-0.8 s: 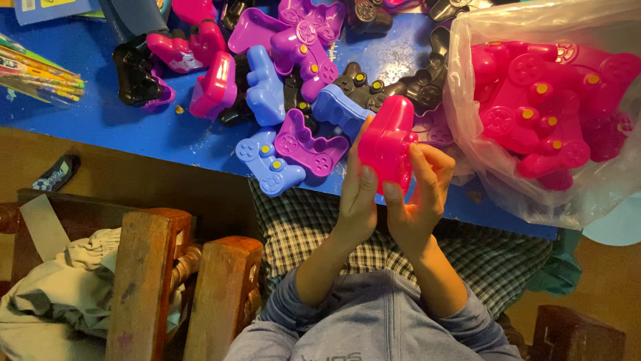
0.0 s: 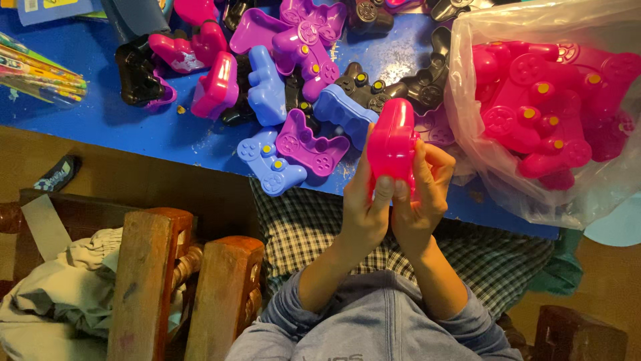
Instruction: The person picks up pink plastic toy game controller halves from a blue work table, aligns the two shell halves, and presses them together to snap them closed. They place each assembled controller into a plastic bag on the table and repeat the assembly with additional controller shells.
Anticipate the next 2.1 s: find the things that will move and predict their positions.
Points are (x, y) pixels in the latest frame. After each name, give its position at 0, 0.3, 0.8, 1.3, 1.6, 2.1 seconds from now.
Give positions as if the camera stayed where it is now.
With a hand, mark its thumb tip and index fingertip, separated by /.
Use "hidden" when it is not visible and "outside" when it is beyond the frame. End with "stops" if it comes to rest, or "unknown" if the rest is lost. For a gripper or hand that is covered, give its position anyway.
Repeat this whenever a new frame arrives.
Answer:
pink toy game controller: (392, 146) (390, 144) (388, 158) (354, 146) (357, 145) (365, 153)
left hand: (391, 177)/(372, 129) (394, 177)/(368, 126) (409, 188)/(378, 140) (314, 129)/(361, 128) (313, 140)/(362, 130) (324, 152)/(357, 131)
right hand: (395, 180)/(416, 145) (396, 188)/(415, 146) (362, 198)/(402, 178) (406, 199)/(422, 157) (389, 191)/(403, 147) (375, 175)/(395, 146)

